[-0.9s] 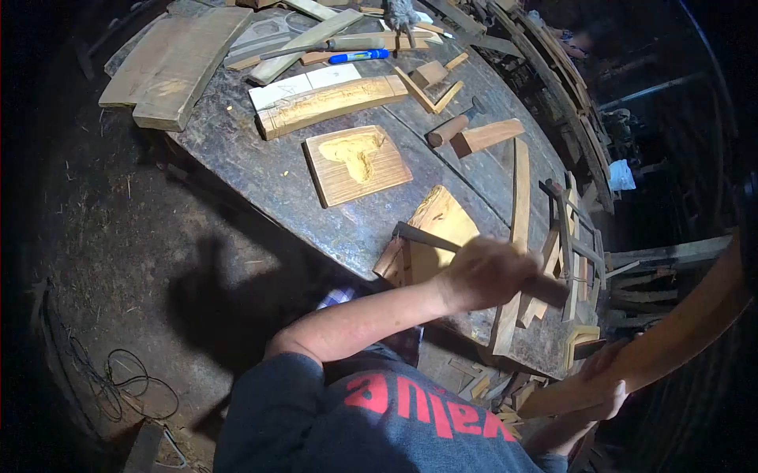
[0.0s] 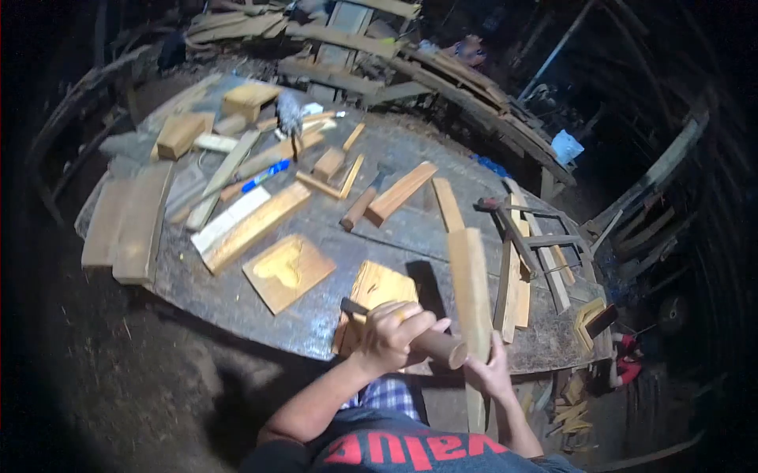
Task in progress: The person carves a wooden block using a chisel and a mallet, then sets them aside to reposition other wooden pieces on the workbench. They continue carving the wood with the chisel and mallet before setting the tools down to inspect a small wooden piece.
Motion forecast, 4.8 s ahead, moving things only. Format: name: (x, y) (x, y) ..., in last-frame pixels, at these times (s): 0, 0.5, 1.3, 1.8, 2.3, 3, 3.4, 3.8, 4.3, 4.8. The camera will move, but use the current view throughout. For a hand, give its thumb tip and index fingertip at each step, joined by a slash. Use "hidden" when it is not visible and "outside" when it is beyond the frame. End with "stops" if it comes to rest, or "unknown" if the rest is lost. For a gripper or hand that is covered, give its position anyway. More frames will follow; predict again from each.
chisel with round wooden handle: (405, 332) (337, 337) (308, 343) (277, 288) (325, 290) (320, 315) (318, 315) (311, 326) (321, 335) (371, 285)
long thick wooden beam: (475, 322) (448, 308) (451, 295) (453, 293) (454, 294) (458, 296) (457, 294) (457, 298) (461, 303) (461, 303)
left hand: (444, 328)/(426, 329) (376, 310)/(357, 316) (350, 313)/(340, 323) (330, 266)/(312, 274) (354, 302)/(351, 283) (351, 328)/(333, 317) (347, 332)/(333, 319) (338, 346)/(325, 330) (349, 352)/(333, 332) (402, 297)/(401, 264)
right hand: (462, 357)/(478, 335) (437, 327)/(462, 307) (442, 310)/(461, 282) (444, 312)/(464, 282) (448, 310)/(469, 282) (448, 312)/(467, 285) (447, 313)/(466, 287) (447, 314)/(466, 288) (378, 384)/(388, 343) (375, 376)/(384, 343)

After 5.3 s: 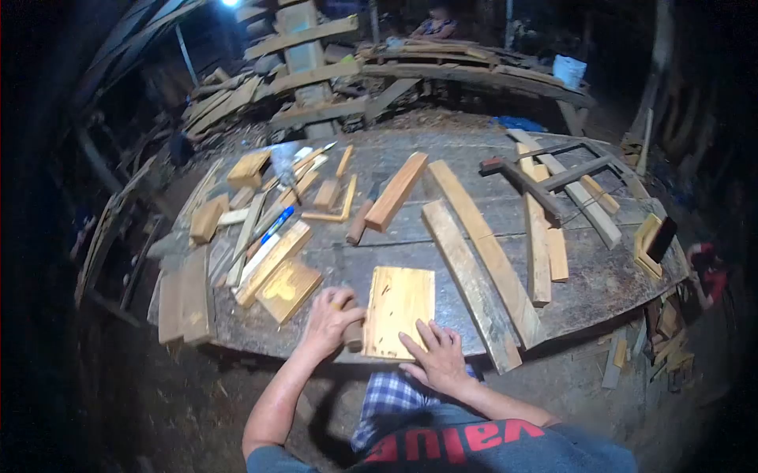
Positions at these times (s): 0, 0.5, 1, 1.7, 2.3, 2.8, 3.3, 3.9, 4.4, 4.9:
chisel with round wooden handle: (352, 324) (325, 277) (325, 284) stops
small flat yellow wooden board: (399, 312) (404, 319) (419, 314) (403, 320) (423, 331) (438, 341) (435, 344) (440, 342) (392, 310) (392, 313)
left hand: (350, 324)/(363, 315) (334, 315)/(342, 306) (386, 307)/(356, 272) (392, 324)/(375, 313) (419, 337)/(404, 320) (426, 347)/(430, 330) (413, 363)/(410, 346) (417, 380)/(411, 367) (389, 357)/(397, 337) (419, 357)/(405, 325)
right hand: (404, 368)/(403, 335) (412, 370)/(406, 343) (476, 326)/(459, 318) (439, 313)/(438, 292) (460, 324)/(457, 314) (472, 331)/(475, 327) (472, 330)/(467, 324) (504, 306)/(499, 304) (451, 331)/(462, 303) (437, 338)/(442, 314)

